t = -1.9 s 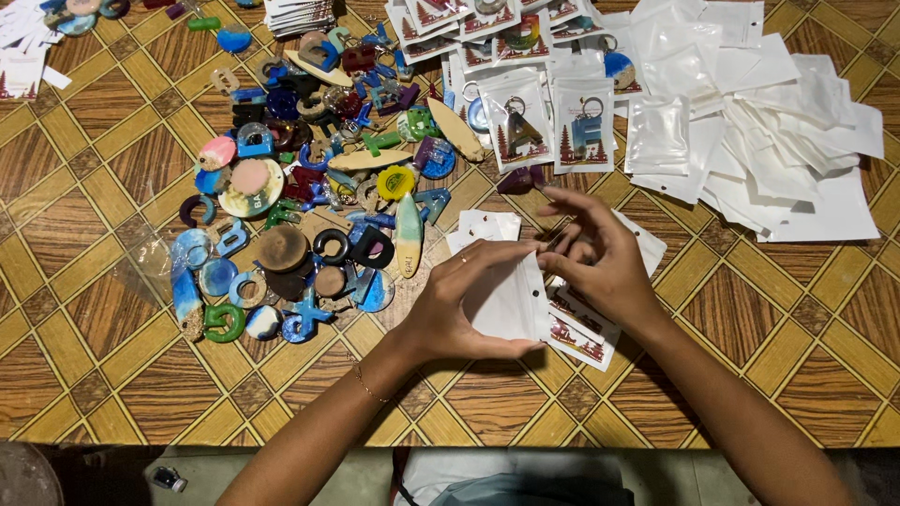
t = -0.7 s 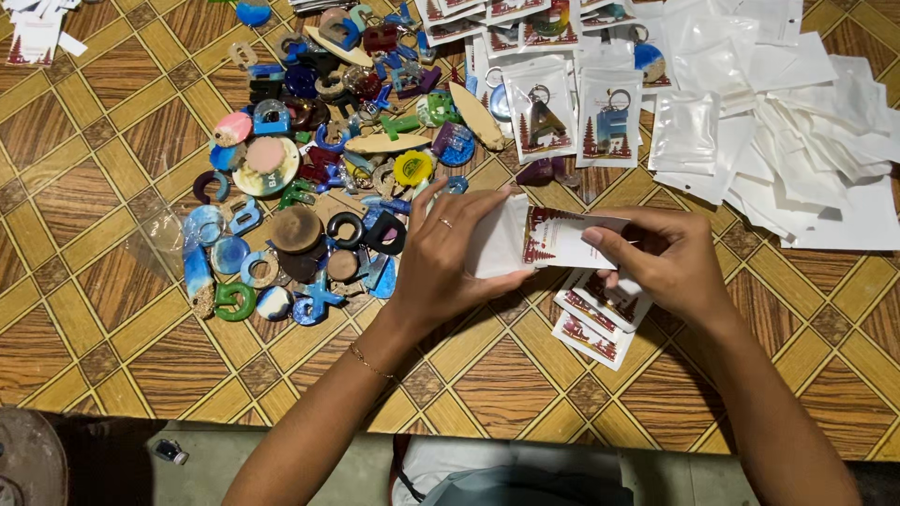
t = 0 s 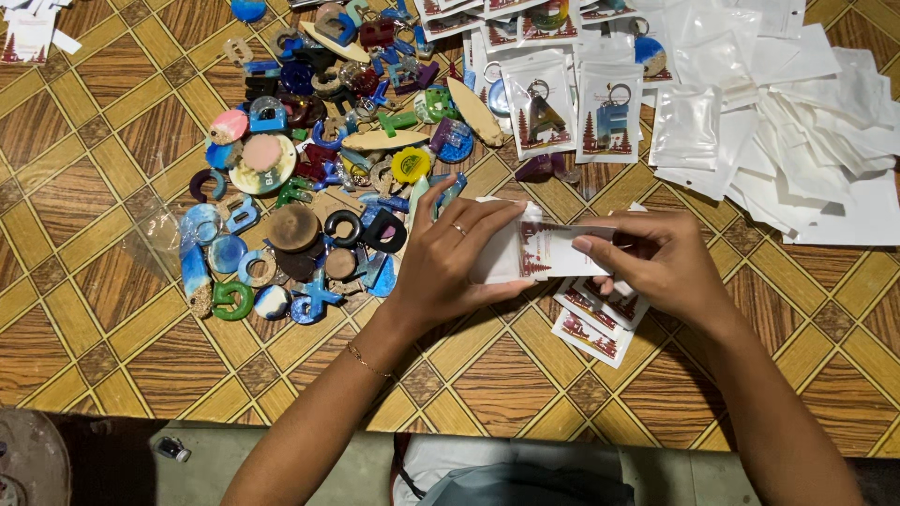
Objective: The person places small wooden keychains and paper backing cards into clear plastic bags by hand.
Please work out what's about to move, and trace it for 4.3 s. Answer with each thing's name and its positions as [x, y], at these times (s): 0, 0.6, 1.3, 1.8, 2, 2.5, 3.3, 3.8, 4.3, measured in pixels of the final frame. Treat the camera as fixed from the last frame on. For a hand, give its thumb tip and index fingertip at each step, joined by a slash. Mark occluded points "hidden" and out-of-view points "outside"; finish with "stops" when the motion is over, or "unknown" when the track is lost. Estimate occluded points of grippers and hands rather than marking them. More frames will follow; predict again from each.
white and clear plastic zip bag: [502, 250] [514, 248] [559, 295] [550, 264] [635, 236] [642, 249] stops
backing card with red tree print: [565, 252] [538, 247] [557, 294] [542, 268] [625, 247] [637, 259] stops
white and clear plastic zip bag: hidden hidden hidden hidden hidden hidden [834, 135] [556, 222] [548, 246]
left hand: [533, 282]/[523, 205] [539, 283]/[524, 204] [578, 332]/[582, 262] [572, 329]/[542, 215] [550, 279]/[527, 202] [543, 274]/[533, 213] [541, 268]/[540, 215] [495, 220]/[509, 222] [516, 234]/[517, 238]
right hand: [589, 246]/[577, 222] [579, 248]/[574, 236] [540, 299]/[554, 254] [567, 254]/[565, 224] [643, 204]/[639, 177] [771, 186]/[788, 154] [878, 117]/[889, 122] [577, 286]/[560, 279] [586, 234]/[597, 209]

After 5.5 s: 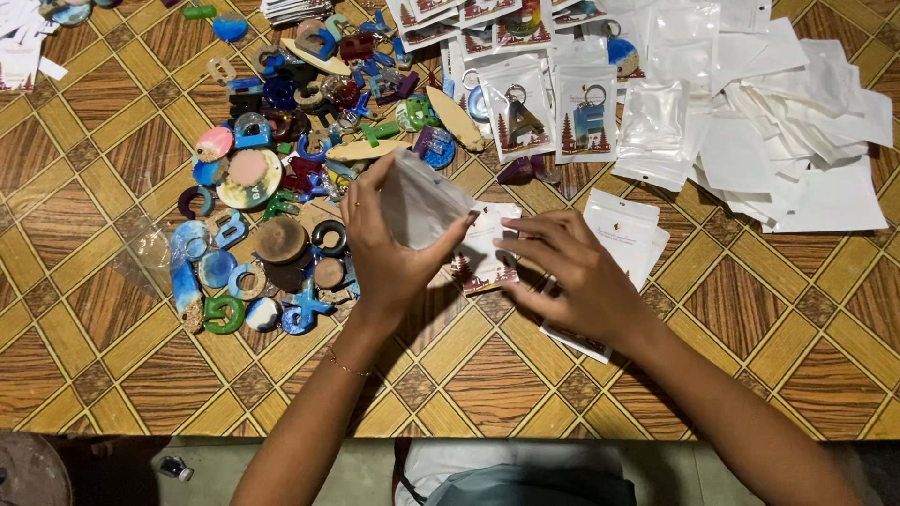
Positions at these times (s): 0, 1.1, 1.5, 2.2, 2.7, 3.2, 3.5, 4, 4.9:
white and clear plastic zip bag: [423, 201] [434, 205] [464, 221] [481, 241] [480, 250] [490, 250] [489, 249] [491, 248] [502, 276]
backing card with red tree print: [487, 249] [510, 236] [574, 185] [553, 227] [546, 233] [554, 239] [552, 250] [535, 241] [525, 273]
left hand: [465, 223]/[386, 153] [471, 224]/[408, 163] [495, 249]/[450, 173] [505, 270]/[486, 197] [509, 279]/[500, 201] [512, 277]/[503, 202] [514, 281]/[505, 205] [518, 274]/[505, 201] [538, 308]/[533, 228]
right hand: [508, 283]/[497, 242] [531, 266]/[544, 207] [581, 222]/[590, 188] [546, 256]/[553, 258] [546, 264]/[549, 263] [556, 260]/[551, 236] [556, 262]/[549, 247] [569, 248]/[570, 236] [539, 283]/[532, 249]

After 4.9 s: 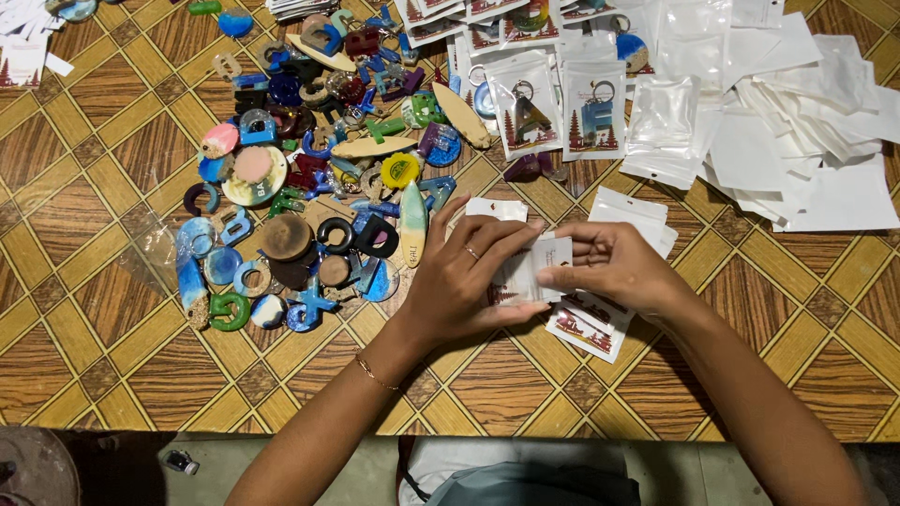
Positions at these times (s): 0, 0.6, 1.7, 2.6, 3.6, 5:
white and clear plastic zip bag: [509, 274] [497, 244] [547, 219] [620, 263] stops
backing card with red tree print: [532, 271] [559, 249] [530, 224] [604, 272] stops
white and clear plastic zip bag: hidden hidden hidden [753, 163] [617, 182] [723, 93]
left hand: [545, 307]/[541, 226] [539, 276]/[514, 195] [528, 270]/[497, 192] [507, 237]/[499, 199] [525, 234]/[533, 215] [519, 229]/[535, 216]
right hand: [545, 281]/[539, 247] [577, 267]/[588, 251] [629, 199]/[593, 183] [721, 195]/[754, 144] [651, 200]/[656, 193] [846, 163]/[844, 126]

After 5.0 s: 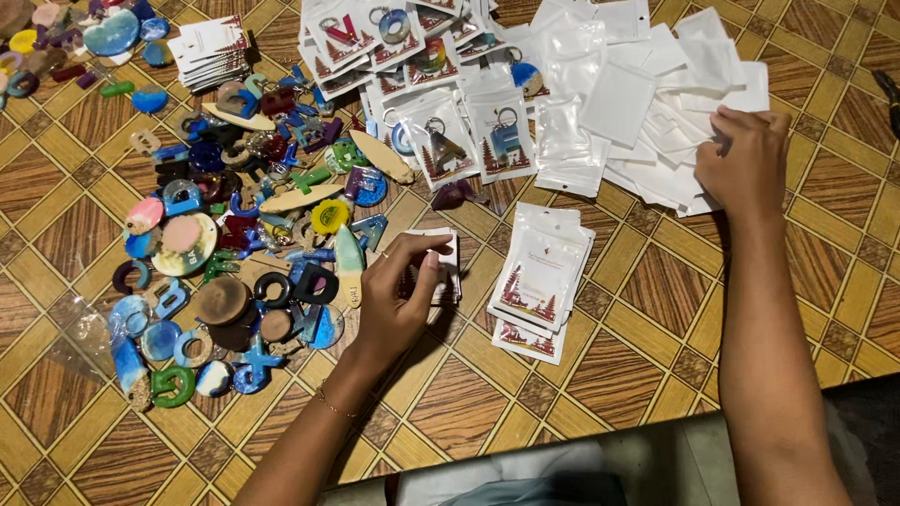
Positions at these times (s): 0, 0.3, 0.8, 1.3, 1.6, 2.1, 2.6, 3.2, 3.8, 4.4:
white and clear plastic zip bag: hidden hidden [650, 153] [637, 149] [492, 190] [401, 260] [364, 245] [346, 246] [356, 245] [412, 259]
backing card with red tree print: hidden hidden hidden hidden hidden hidden hidden [433, 264] [445, 230] [491, 232]
left hand: [435, 256]/[449, 241] [437, 255]/[451, 240] [437, 260]/[449, 246] [434, 255]/[448, 244] [432, 248]/[422, 211] [454, 282]/[396, 196] [426, 269]/[350, 179] [414, 252]/[345, 184] [420, 257]/[357, 184] [457, 279]/[426, 219]
right hand: [722, 148]/[714, 117] [730, 113]/[716, 95] [650, 145]/[670, 128] [664, 126]/[670, 111] [523, 205]/[547, 203] [447, 289]/[440, 260] [423, 259]/[412, 244] [435, 257]/[437, 224] [464, 208]/[469, 193] [521, 254]/[524, 235]

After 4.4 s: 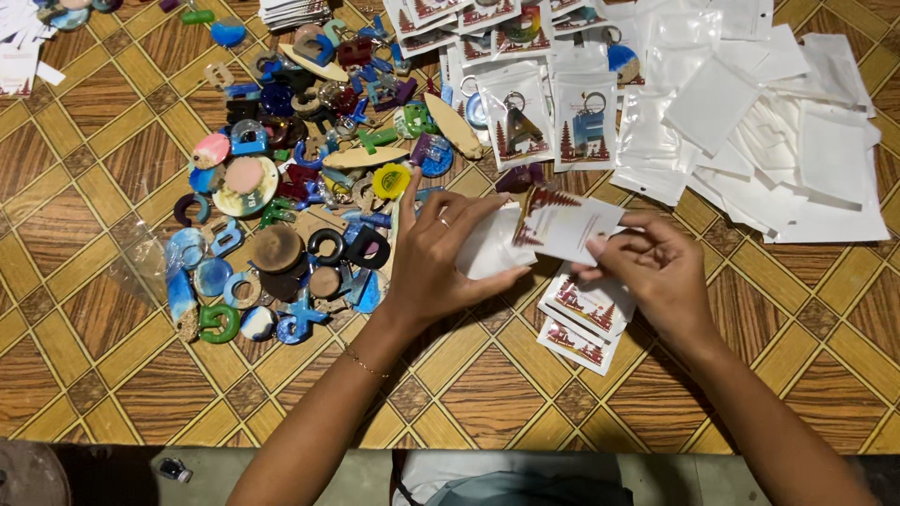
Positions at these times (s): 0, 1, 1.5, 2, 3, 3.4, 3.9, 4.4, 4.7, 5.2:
white and clear plastic zip bag: [494, 243] [507, 255] [520, 268] [529, 271] [570, 281] [585, 265] [618, 255] stops
backing card with red tree print: [567, 226] [574, 259] [547, 269] [535, 271] [560, 281] [579, 272] [618, 260] stops
white and clear plastic zip bag: [831, 155] [831, 155] [831, 155] [831, 155] [831, 155] [831, 155] [831, 155] [844, 163] [778, 187] [540, 231]
left hand: [523, 270]/[504, 201] [539, 293]/[527, 212] [552, 308]/[547, 224] [556, 320]/[544, 224] [573, 336]/[557, 235] [556, 312]/[536, 219] [516, 257]/[522, 206] [515, 254]/[523, 213] [530, 268]/[541, 240] [505, 231]/[510, 257]
right hand: [595, 255]/[600, 234] [598, 271]/[595, 263] [579, 286]/[570, 264] [584, 283]/[579, 273] [594, 288]/[609, 248] [619, 245]/[621, 213] [683, 196]/[684, 176] [805, 200]/[811, 178] [744, 189]/[743, 197] [565, 305]/[567, 271]

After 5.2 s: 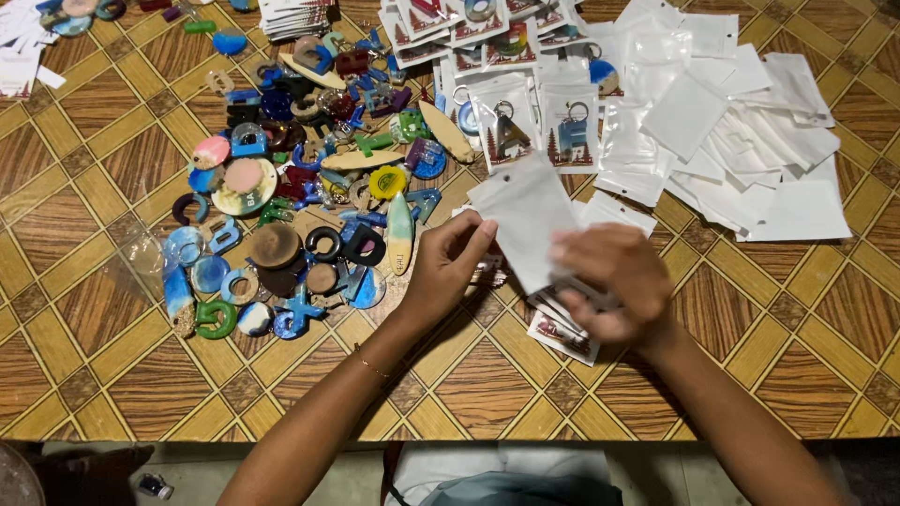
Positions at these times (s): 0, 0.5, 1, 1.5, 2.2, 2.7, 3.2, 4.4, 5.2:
white and clear plastic zip bag: [532, 222] [535, 233] [521, 248] [504, 237] [423, 198] [432, 207] [429, 204] [491, 234] [496, 248]
backing card with red tree print: [484, 237] [484, 237] [484, 237] [484, 237] [484, 237] [497, 246] [507, 240] [567, 238] [558, 250]
left hand: [498, 224]/[503, 249] [515, 243]/[502, 194] [539, 277]/[514, 188] [527, 270]/[502, 190] [458, 212]/[414, 149] [468, 222]/[428, 157] [471, 219]/[424, 153] [520, 272]/[501, 193] [526, 279]/[516, 208]
right hand: [555, 292]/[556, 260] [564, 263]/[576, 245] [537, 273]/[536, 261] [556, 260]/[544, 256] [500, 249]/[503, 206] [524, 219]/[519, 200] [543, 220]/[539, 205] [596, 252]/[594, 230] [591, 252]/[593, 230]

